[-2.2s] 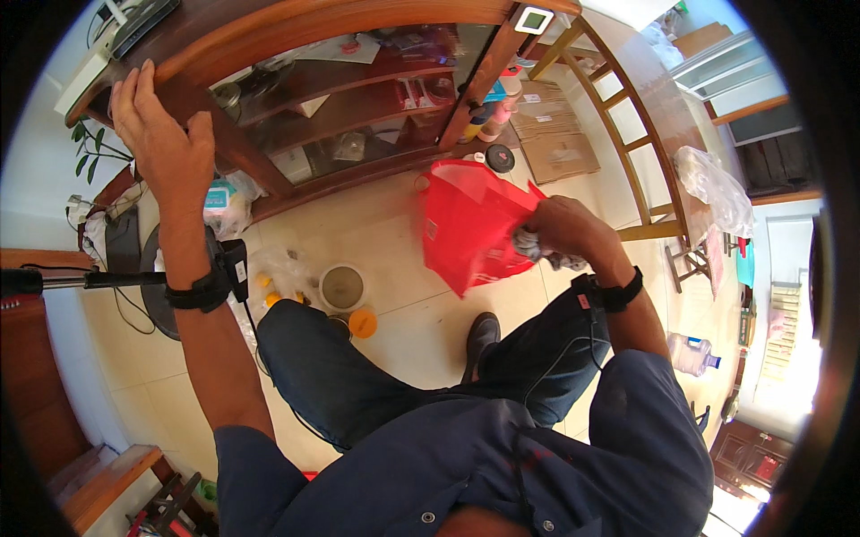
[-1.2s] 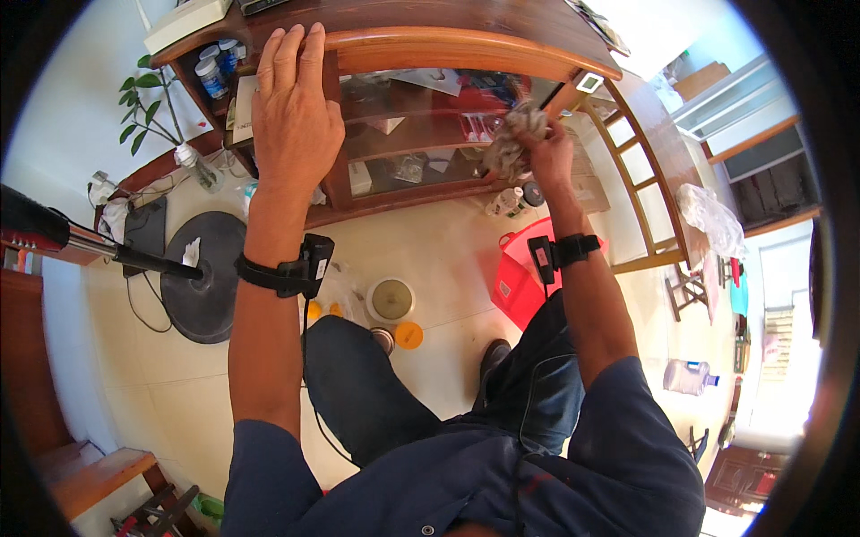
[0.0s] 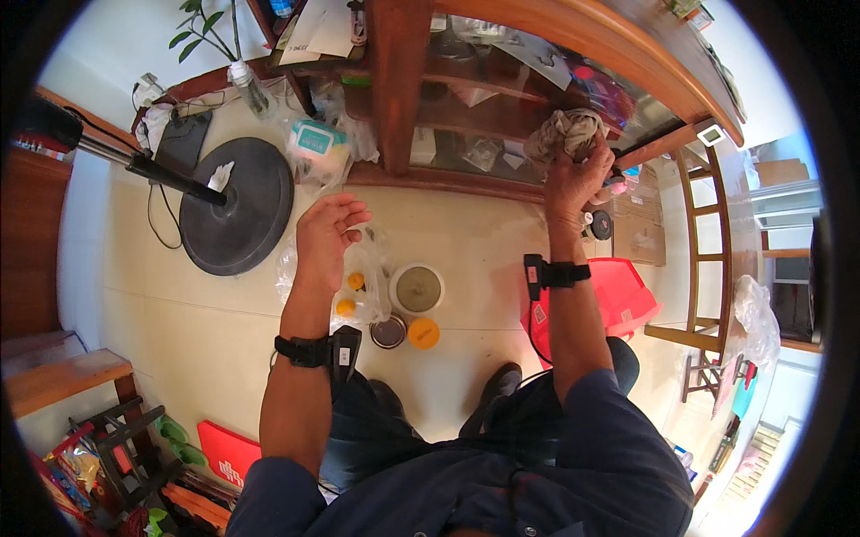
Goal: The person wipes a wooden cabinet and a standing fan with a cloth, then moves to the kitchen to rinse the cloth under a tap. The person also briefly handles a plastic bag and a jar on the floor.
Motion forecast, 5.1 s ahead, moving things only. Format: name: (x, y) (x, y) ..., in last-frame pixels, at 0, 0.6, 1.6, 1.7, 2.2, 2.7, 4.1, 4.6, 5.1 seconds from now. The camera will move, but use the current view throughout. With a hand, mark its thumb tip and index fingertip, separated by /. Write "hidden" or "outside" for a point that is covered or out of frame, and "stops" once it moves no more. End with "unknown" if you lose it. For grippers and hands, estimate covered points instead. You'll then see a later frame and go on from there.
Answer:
grey-beige cloth: (564, 138) (422, 121) (396, 136) (397, 151) (370, 176) (405, 193) (523, 216) (521, 199) (469, 191)
left hand: (338, 209)/(351, 198) (379, 201)/(390, 193) (355, 199)/(367, 190) (354, 202)/(365, 192) (309, 212)/(320, 201) (328, 196)/(338, 187) (390, 187)/(400, 181) (388, 201)/(398, 200) (369, 203)/(384, 198)
right hand: (560, 145)/(590, 124) (431, 148)/(421, 115) (409, 152)/(385, 136) (410, 165)/(387, 149) (379, 191)/(369, 177) (411, 206)/(401, 191) (524, 210)/(528, 210) (524, 203)/(527, 201) (462, 202)/(474, 195)

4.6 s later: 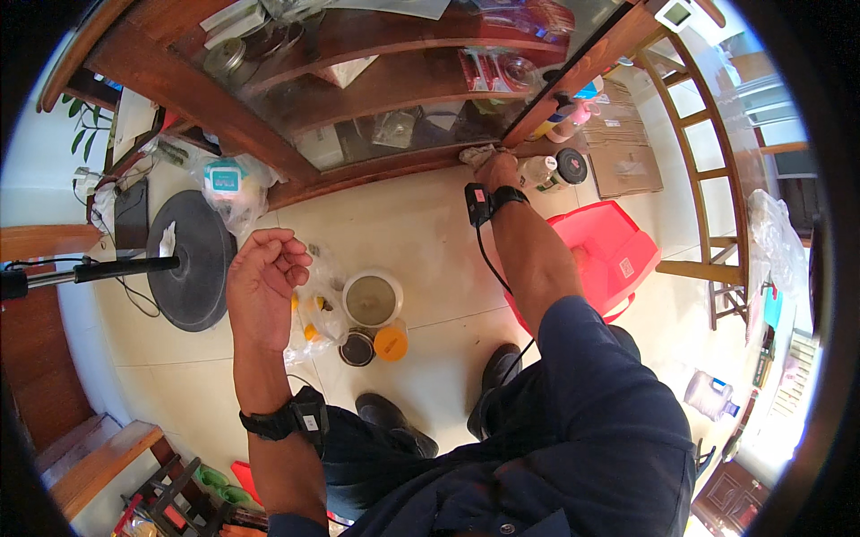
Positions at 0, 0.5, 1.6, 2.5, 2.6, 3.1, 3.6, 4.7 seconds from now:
grey-beige cloth: (478, 156) (416, 167) (299, 203) (456, 165) (470, 163) (497, 157) (461, 184) (442, 142)
left hand: (271, 243)/(285, 234) (250, 255)/(263, 243) (219, 268)/(231, 257) (261, 244)/(276, 234) (266, 244)/(282, 234) (283, 249)/(295, 240) (287, 240)/(302, 230) (287, 238)/(302, 228)
right hand: (482, 160)/(487, 157) (411, 181)/(424, 168) (300, 216)/(305, 202) (461, 177)/(453, 155) (476, 174)/(472, 151) (495, 163)/(507, 157) (465, 173)/(481, 164) (453, 137)/(468, 130)

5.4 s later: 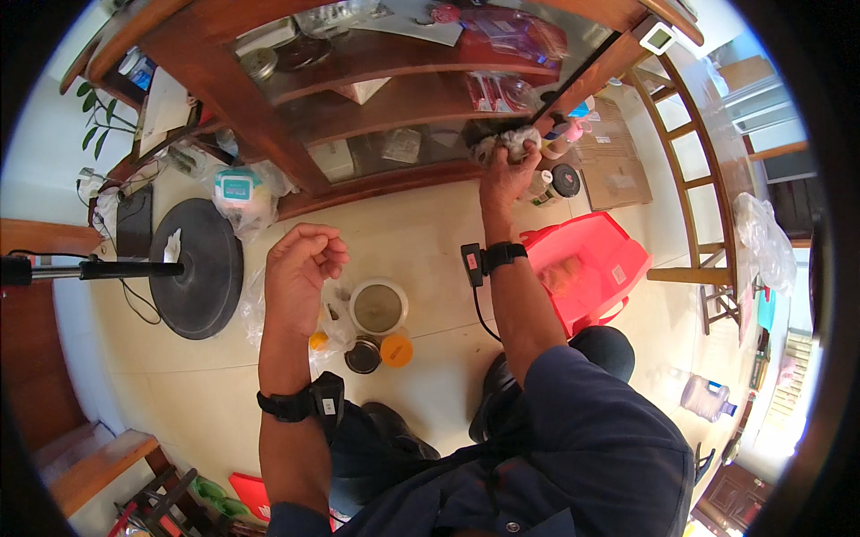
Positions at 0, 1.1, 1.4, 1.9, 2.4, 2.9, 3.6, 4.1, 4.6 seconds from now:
grey-beige cloth: (505, 144) (334, 149) (304, 107) (310, 141) (387, 164) (453, 163) (464, 155) (358, 145) (420, 76)
left hand: (318, 239)/(331, 233) (289, 232)/(304, 225) (288, 230)/(303, 223) (281, 237)/(296, 229) (316, 235)/(328, 235) (298, 263)/(311, 260) (231, 326)/(242, 316) (207, 305)/(217, 290) (234, 239)/(262, 227)
right hand: (500, 144)/(521, 141) (339, 143)/(354, 136) (290, 98)/(329, 78) (317, 169)/(307, 145) (385, 188)/(375, 175) (459, 161)/(464, 150) (453, 161)/(458, 147) (369, 123)/(364, 131) (471, 62)/(433, 50)

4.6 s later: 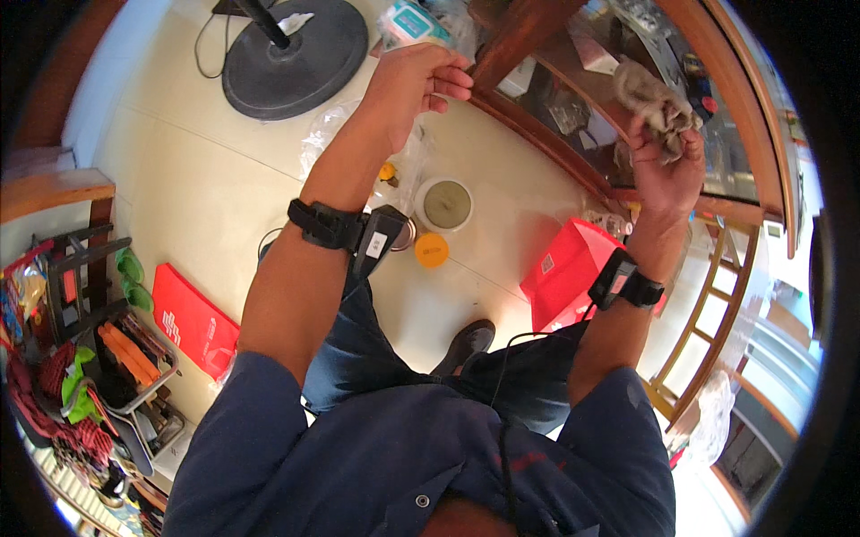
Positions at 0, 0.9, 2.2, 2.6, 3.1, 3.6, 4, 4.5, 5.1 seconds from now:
grey-beige cloth: (656, 105) (501, 165) (493, 179) (557, 175) (562, 174) (494, 160) (440, 140) (441, 142) (446, 145)
white round container with greenish lid: (445, 204) (445, 204) (478, 190) (535, 187) (537, 187) (547, 186) stops
clear jar with orange lid: (430, 250) (430, 250) (430, 250) (430, 250) (430, 250) (430, 250) (430, 250) (463, 220) (505, 189)
left hand: (446, 50)/(466, 65) (496, 127)/(495, 121) (446, 131)/(436, 119) (446, 134)/(437, 123) (444, 125)/(436, 120) (491, 172)/(505, 109) (446, 104)/(456, 88) (448, 104)/(454, 87) (457, 107)/(461, 91)
right hand: (689, 133)/(677, 103) (517, 177)/(516, 162) (465, 200)/(498, 173) (538, 180)/(568, 168) (558, 174)/(563, 184) (504, 141)/(489, 133) (422, 258)/(439, 212) (484, 209)/(477, 213) (544, 171)/(513, 181)

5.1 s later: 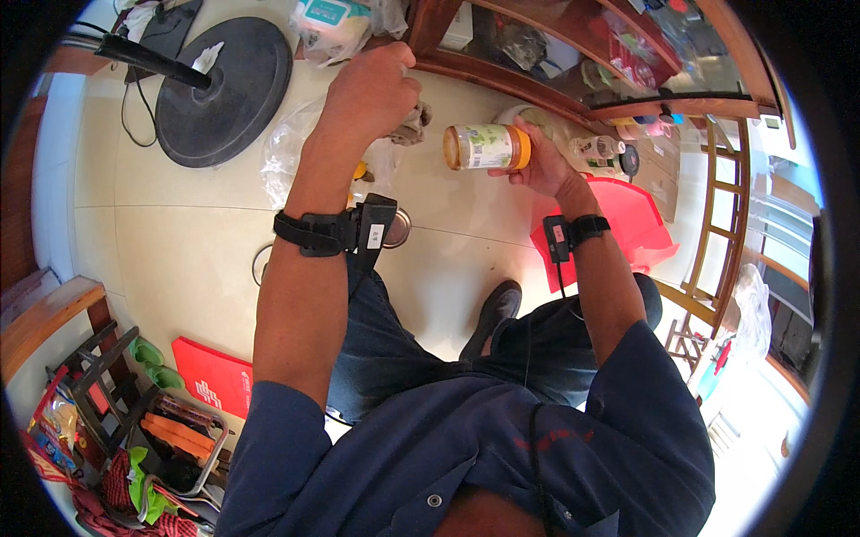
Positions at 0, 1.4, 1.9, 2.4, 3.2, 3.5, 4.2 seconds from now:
grey-beige cloth: (410, 124) (427, 140) (417, 150) (428, 138) (426, 132) (414, 132) (390, 97)
clear jar with orange lid: (486, 148) (528, 36) (548, 16) (574, 26) (539, 45) (517, 66) (491, 119)
left hand: (406, 80)/(404, 62) (468, 66)/(466, 63) (401, 20)/(475, 51) (440, 17)/(497, 52) (465, 38)/(480, 83) (451, 41)/(450, 73) (372, 22)/(384, 31)
right hand: (520, 115)/(491, 135) (531, 83)/(529, 84) (533, 81)/(524, 83) (532, 20)/outside (509, 30)/(497, 42) (540, 50)/(517, 54) (480, 132)/(498, 103)

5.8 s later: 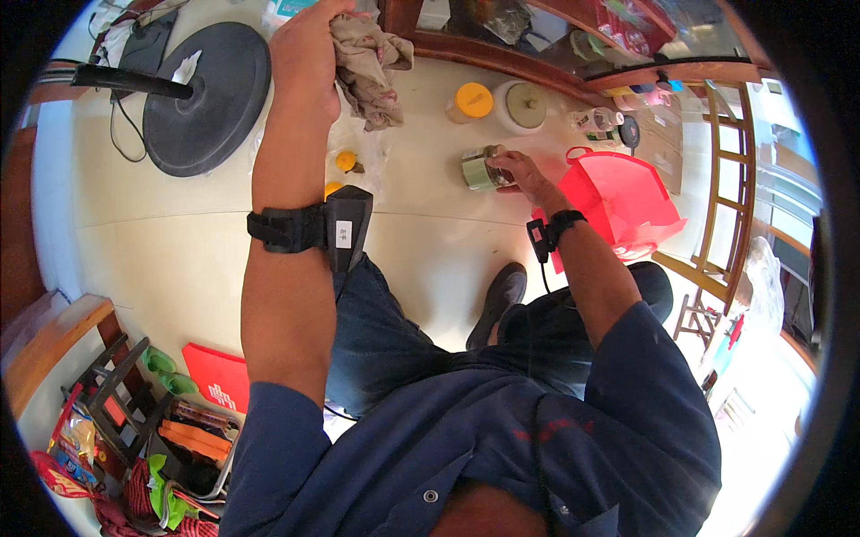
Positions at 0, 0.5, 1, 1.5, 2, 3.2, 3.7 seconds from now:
grey-beige cloth: (368, 67) (357, 68) (312, 63) (270, 98) (344, 197) (425, 105) (526, 150)
tin can with metal lid: (486, 169) (510, 156) (521, 157) stops
clear plastic bag with small oranges: (347, 161) (347, 161) (347, 161) (342, 148) (440, 136) (527, 120) (727, 217)
left hand: (331, 2)/(350, 8) (322, 8)/(337, 9) (258, 21)/(269, 18) (227, 53)/(239, 49) (405, 169)/(403, 139) (461, 40)/(463, 78) (576, 122)/(576, 128)
right hand: (487, 162)/(492, 163) (498, 161)/(527, 141) (449, 171)/(477, 152) (437, 105)/(424, 105) (502, 94)/(480, 64) (533, 153)/(531, 156) (744, 256)/(735, 259)

